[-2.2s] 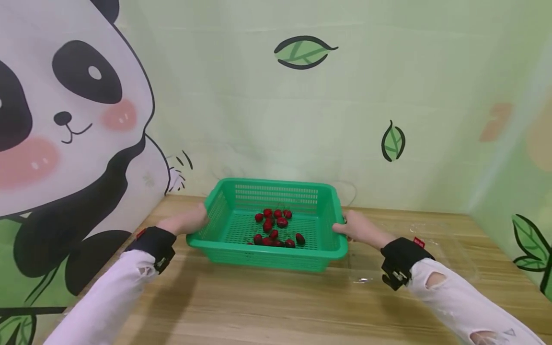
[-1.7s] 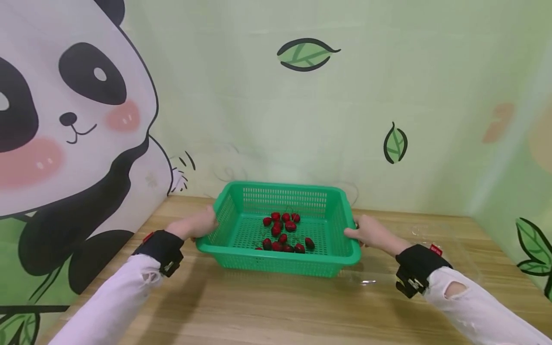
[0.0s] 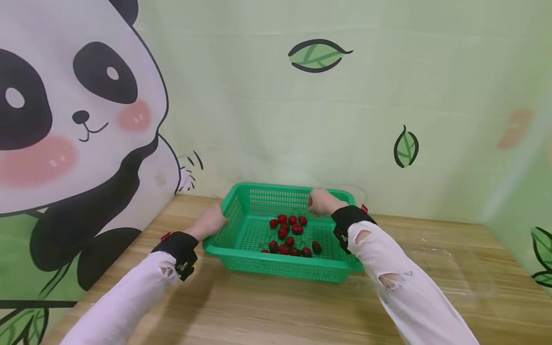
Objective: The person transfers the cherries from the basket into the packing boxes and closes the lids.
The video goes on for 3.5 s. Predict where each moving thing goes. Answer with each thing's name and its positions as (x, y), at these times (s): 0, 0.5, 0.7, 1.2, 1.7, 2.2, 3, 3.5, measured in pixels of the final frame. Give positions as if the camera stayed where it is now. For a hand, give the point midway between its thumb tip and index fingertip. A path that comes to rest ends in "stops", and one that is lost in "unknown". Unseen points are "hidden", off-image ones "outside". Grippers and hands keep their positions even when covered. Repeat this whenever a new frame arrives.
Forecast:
pair of red cherries: (300, 225) (300, 225) (300, 225) (302, 228) (302, 225) (305, 219) (315, 212) (354, 200)
right hand: (302, 209) (301, 209) (298, 211) (303, 214) (303, 211) (309, 205) (319, 202) (358, 192)

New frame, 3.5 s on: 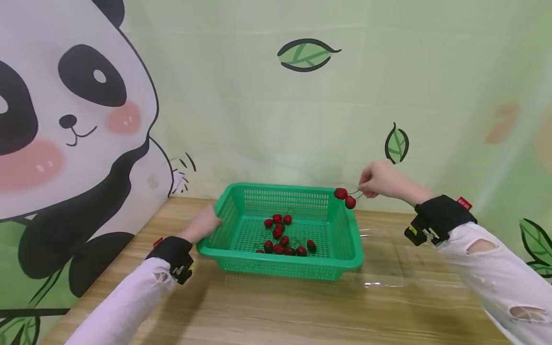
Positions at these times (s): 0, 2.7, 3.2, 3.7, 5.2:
pair of red cherries: (346, 197) hidden hidden (410, 250) (410, 250)

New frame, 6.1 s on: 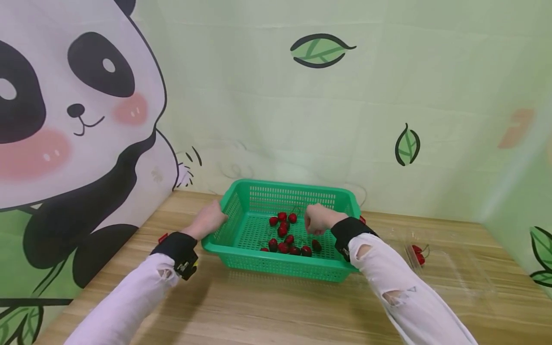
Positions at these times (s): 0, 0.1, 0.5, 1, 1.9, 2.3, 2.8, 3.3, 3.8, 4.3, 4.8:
pair of red cherries: (311, 248) (311, 248) (311, 248) (312, 250) (312, 251) (312, 251) (315, 242) (316, 235) (320, 232) (325, 228) (334, 221)
right hand: (303, 227) (303, 228) (305, 232) (304, 231) (304, 233) (305, 231) (309, 223) (311, 216) (316, 215) (322, 210) (331, 204)

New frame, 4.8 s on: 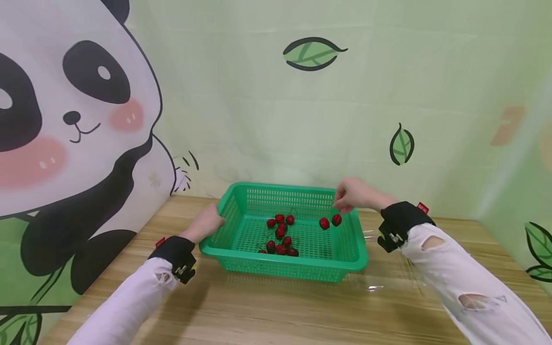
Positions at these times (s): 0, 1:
pair of red cherries: (330, 221) (365, 210)
right hand: (328, 205) (362, 196)

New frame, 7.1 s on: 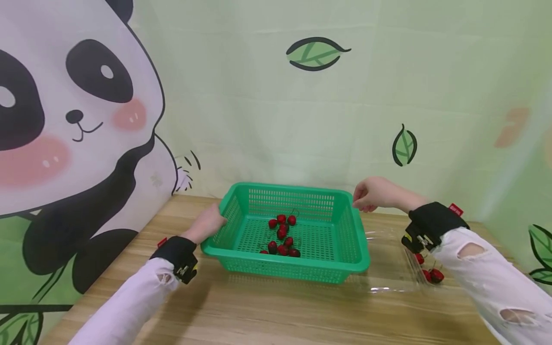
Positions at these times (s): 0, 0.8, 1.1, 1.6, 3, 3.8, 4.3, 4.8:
right hand: (345, 204) (307, 210) (299, 213) (298, 222) (295, 234) stops

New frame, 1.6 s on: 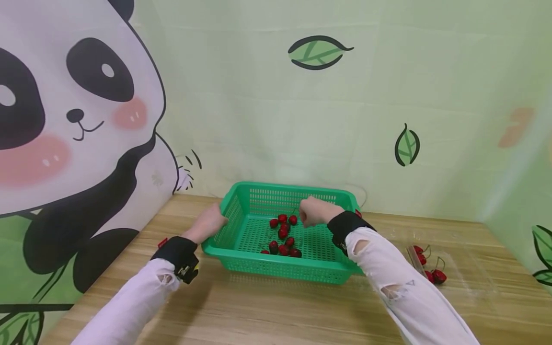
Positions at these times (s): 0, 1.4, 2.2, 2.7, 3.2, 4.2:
right hand: (299, 222) (296, 234) (299, 239) (298, 238) (299, 237) (297, 230)

